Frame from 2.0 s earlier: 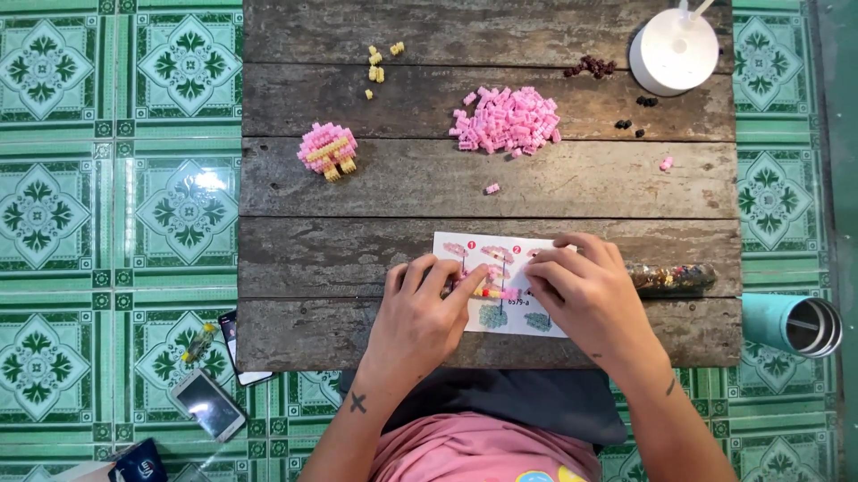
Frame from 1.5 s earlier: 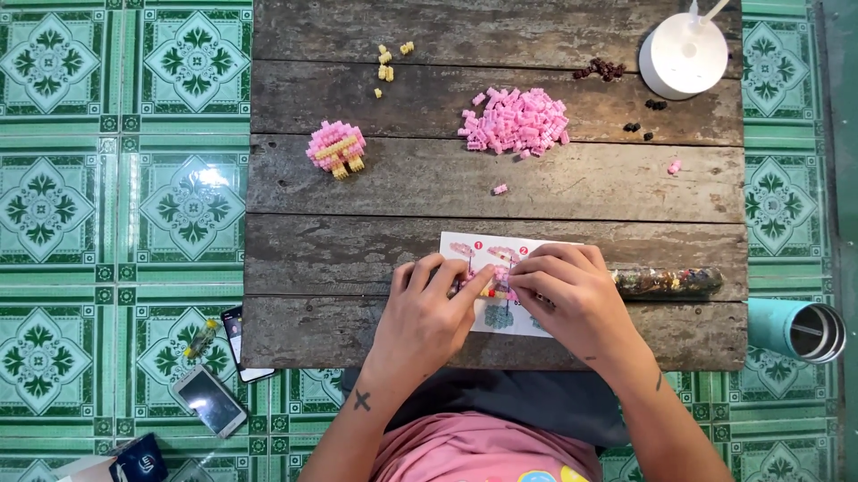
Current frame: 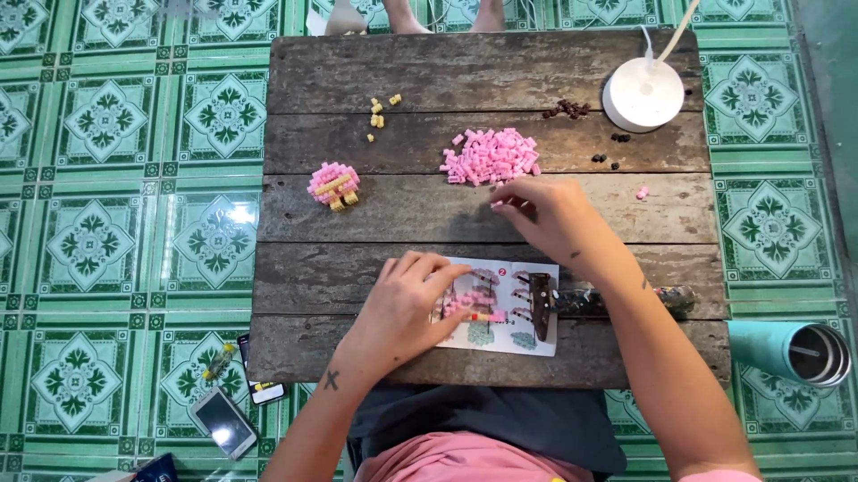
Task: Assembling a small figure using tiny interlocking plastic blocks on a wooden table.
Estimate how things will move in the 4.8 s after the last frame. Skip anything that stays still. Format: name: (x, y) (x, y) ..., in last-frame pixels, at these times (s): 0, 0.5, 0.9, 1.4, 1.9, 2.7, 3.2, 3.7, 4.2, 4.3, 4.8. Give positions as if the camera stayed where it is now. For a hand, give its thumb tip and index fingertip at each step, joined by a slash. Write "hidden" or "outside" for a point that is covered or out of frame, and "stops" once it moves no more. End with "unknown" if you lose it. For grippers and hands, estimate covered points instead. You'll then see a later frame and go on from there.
small single pink block: (496, 205) (494, 209) (506, 187) (492, 198) (492, 199) (489, 199) (492, 203) (492, 201) hidden hidden hidden
flat pink block layer with yellow and red stripe: (472, 308) (452, 256) (476, 190) (467, 197) (467, 198) (465, 203) (467, 206) (467, 206) (470, 198) stops
left hand: (458, 312)/(464, 273) (457, 275)/(460, 247) (478, 203)/(489, 176) (477, 199)/(482, 175) (480, 205)/(486, 180) (485, 209)/(489, 188) (487, 209)/(494, 195) (487, 207)/(488, 193) (483, 199)/(480, 186) stops
right hand: (502, 211)/(494, 203) (500, 214)/(489, 197) (509, 190)/(506, 176) (498, 201)/(492, 191) (499, 203)/(498, 191) (496, 208)/(496, 196) (502, 214)/(498, 199) (499, 207)/(496, 189) stops

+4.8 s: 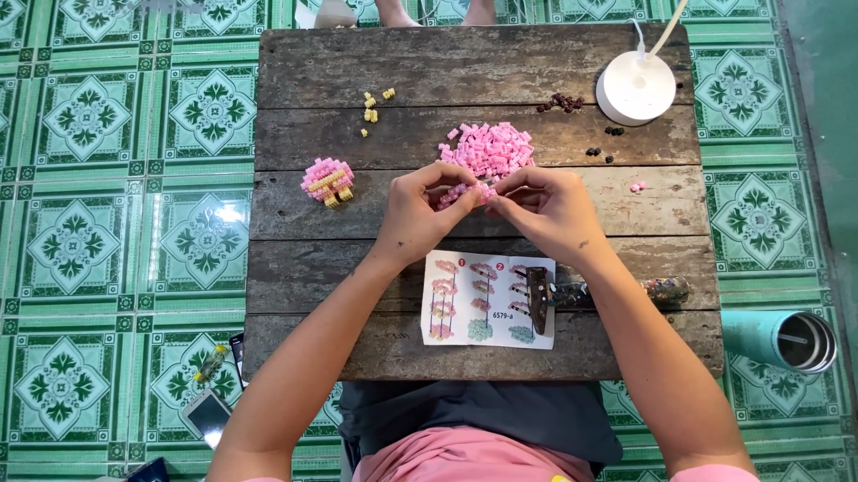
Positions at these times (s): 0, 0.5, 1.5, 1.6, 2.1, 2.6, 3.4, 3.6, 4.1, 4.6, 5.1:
flat pink block layer with yellow and red stripe: (465, 195) (466, 193) (463, 201) (464, 202) (472, 198) (473, 199) (490, 168) (487, 173) stops
pink block figure with yellow feet: (327, 181) (327, 181) (327, 181) (327, 181) (327, 181) (327, 181) (471, 187) (474, 192) (475, 199) (480, 199) (484, 193)
left hand: (480, 194)/(477, 183) (479, 194)/(477, 182) (480, 202)/(483, 191) (482, 205)/(485, 193) (480, 196)/(482, 172) (349, 176)/(327, 123) (478, 211)/(479, 150) (481, 220)/(475, 154) (477, 223)/(471, 160) (468, 183)/(476, 160) (469, 183)/(476, 159)
right hand: (494, 203)/(490, 190) (493, 202)/(489, 189) (492, 204)/(489, 197) (490, 204)/(488, 198) (490, 218)/(488, 184) (498, 209)/(495, 185) (514, 178)/(523, 152) (503, 184)/(512, 158) stops

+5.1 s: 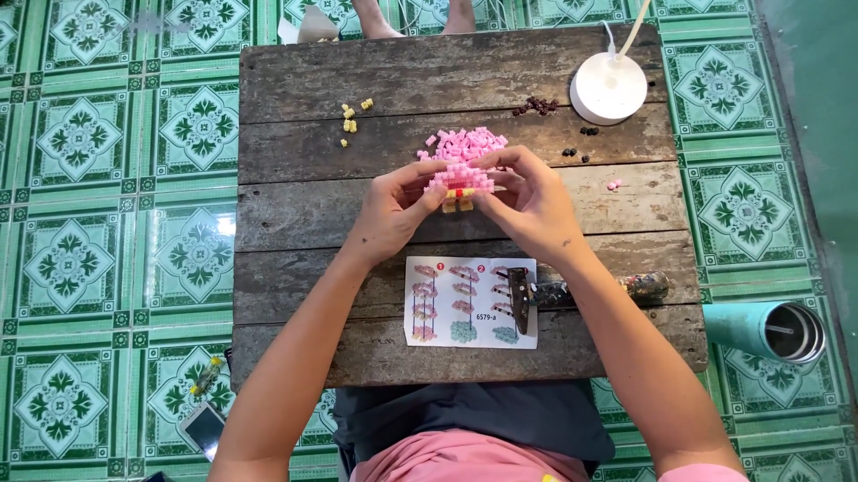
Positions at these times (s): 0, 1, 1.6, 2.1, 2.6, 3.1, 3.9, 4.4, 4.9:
pink block figure with yellow feet: (459, 197) (457, 178) (459, 182) (461, 179) (465, 180) (464, 178) (462, 195) (463, 203) (458, 208)
left hand: (444, 187)/(451, 163) (459, 211)/(454, 160) (462, 211)/(460, 163) (463, 208)/(451, 192) (460, 205)/(453, 197) (461, 209)/(449, 180) (443, 201)/(442, 161) (446, 202)/(447, 170) (446, 202)/(449, 170)
right hand: (472, 192)/(481, 163) (467, 207)/(473, 171) (468, 204)/(471, 165) (464, 200)/(471, 181) (469, 197)/(481, 192) (476, 193)/(485, 183) (452, 220)/(476, 150) (464, 203)/(470, 171) (469, 208)/(463, 183)

